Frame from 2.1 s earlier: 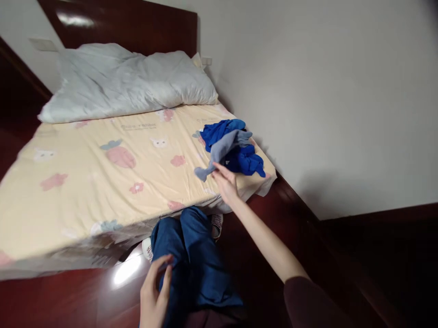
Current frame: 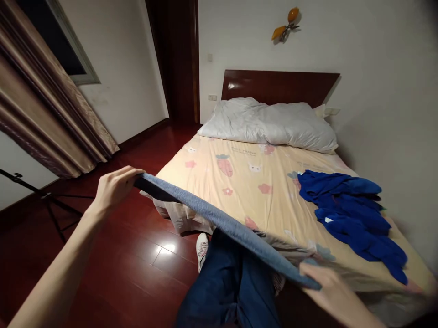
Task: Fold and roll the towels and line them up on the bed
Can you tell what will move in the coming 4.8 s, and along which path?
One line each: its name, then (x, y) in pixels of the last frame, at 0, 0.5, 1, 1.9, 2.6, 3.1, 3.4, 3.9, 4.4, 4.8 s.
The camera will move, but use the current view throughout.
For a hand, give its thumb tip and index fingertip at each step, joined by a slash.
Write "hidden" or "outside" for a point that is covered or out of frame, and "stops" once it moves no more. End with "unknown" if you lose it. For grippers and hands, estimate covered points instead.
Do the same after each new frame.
grey-blue towel: (222, 223) (221, 268) (239, 209) (239, 163) (235, 182) stops
left hand: (134, 179)/(141, 172) (134, 197)/(140, 194) (153, 162)/(158, 160) (188, 136)/(187, 136) (188, 181)/(188, 181) (189, 190)/(190, 189) (220, 184)/(221, 177) (226, 190)/(227, 183) (202, 184)/(199, 177) (202, 184)/(200, 177)

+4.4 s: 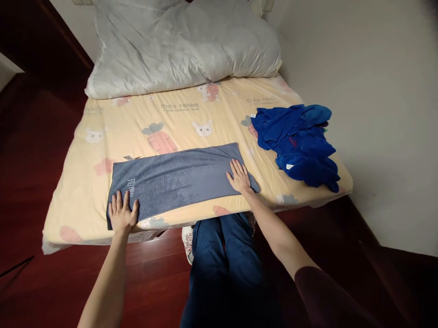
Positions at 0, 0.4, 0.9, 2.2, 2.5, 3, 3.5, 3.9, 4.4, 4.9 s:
grey-blue towel: (183, 180) (183, 180) hidden (189, 178) (191, 178) (187, 171) stops
left hand: (137, 202)/(127, 191) (137, 202)/(129, 190) (137, 200)/(129, 189) (148, 171)/(150, 163) (148, 160)/(152, 160) (193, 164)/(192, 154) (151, 170)/(142, 162) (134, 165)/(129, 162) (122, 161)/(121, 156) (134, 167)/(128, 159)
right hand: (229, 174)/(231, 163) (240, 149)/(241, 144) unknown

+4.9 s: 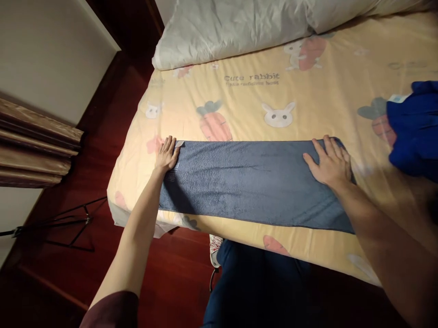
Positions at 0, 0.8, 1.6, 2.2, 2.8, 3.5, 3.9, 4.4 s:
grey-blue towel: (246, 182) (246, 182) (229, 175) (231, 177) (231, 177) (232, 177) (233, 177) (237, 175)
left hand: (178, 149)/(174, 139) (179, 201)/(172, 185) (350, 243)/(351, 243) (361, 281)/(369, 256) (237, 220)/(238, 220) (233, 220)/(235, 219) (232, 221)/(235, 221) (230, 239)/(232, 243)
right hand: (307, 154)/(313, 140) (330, 190)/(337, 169) (335, 147)/(332, 134) (331, 150)/(337, 135) (238, 143)/(239, 140) (229, 137)/(232, 131) (228, 137)/(234, 132) (239, 118)/(248, 112)

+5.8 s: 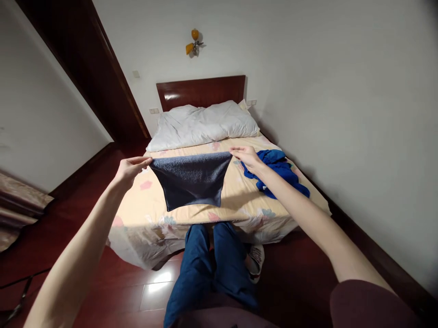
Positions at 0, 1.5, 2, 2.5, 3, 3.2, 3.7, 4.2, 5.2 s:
grey-blue towel: (193, 179) (198, 191) (199, 192) (199, 193) (200, 192) stops
left hand: (153, 163)/(149, 162) (179, 208)/(178, 211) (178, 212)/(178, 216) (182, 186)/(181, 190) (177, 179)/(176, 181) (182, 182)/(177, 179) (185, 186)/(183, 182) (186, 186)/(183, 182) (198, 186)/(195, 180)
right hand: (226, 151)/(229, 150) (218, 199)/(223, 201) (223, 204)/(226, 203) (223, 207)/(225, 203) (223, 206)/(226, 205) (223, 201)/(224, 202) (209, 175)/(208, 173) (204, 174)/(204, 171) (201, 184)/(200, 179)

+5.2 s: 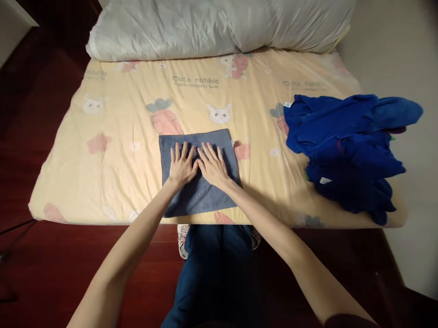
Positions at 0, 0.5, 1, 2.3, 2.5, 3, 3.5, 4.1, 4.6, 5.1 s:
left hand: (195, 159)/(190, 144) (175, 194)/(172, 181) (168, 214)/(164, 205) (187, 222)/(187, 203) (187, 198)/(185, 179) (179, 152)/(169, 139) (172, 227)/(177, 208) (163, 215)/(172, 203) (161, 212)/(169, 203) (163, 205)/(166, 202)
right hand: (201, 158)/(201, 144) (229, 182)/(232, 167) (239, 201)/(241, 192) (228, 207)/(229, 189) (217, 191)/(220, 173) (223, 147)/(226, 134) (237, 216)/(232, 200) (244, 207)/(233, 195) (243, 208)/(231, 199) (243, 201)/(237, 196)

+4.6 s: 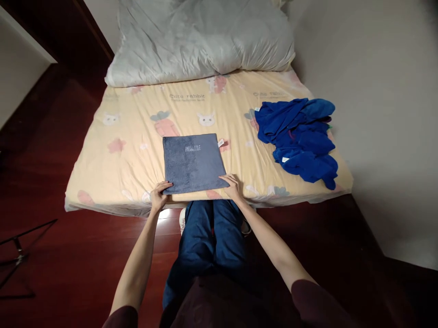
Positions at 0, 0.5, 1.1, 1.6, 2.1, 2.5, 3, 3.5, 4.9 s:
left hand: (166, 191)/(172, 185) (168, 185)/(169, 184) (164, 182)/(165, 183) (166, 182)/(166, 181) (164, 180)/(166, 180) (167, 179)/(167, 180) (172, 184)/(177, 183) (178, 190)/(179, 179) (165, 179)/(165, 179)
right hand: (228, 186)/(218, 178) (227, 180)/(222, 176) (224, 175)/(226, 180) (224, 175)/(224, 176) (224, 171)/(223, 175) (223, 170)/(222, 172) (226, 172)/(223, 172) (219, 182)/(215, 175) (224, 170)/(223, 173)

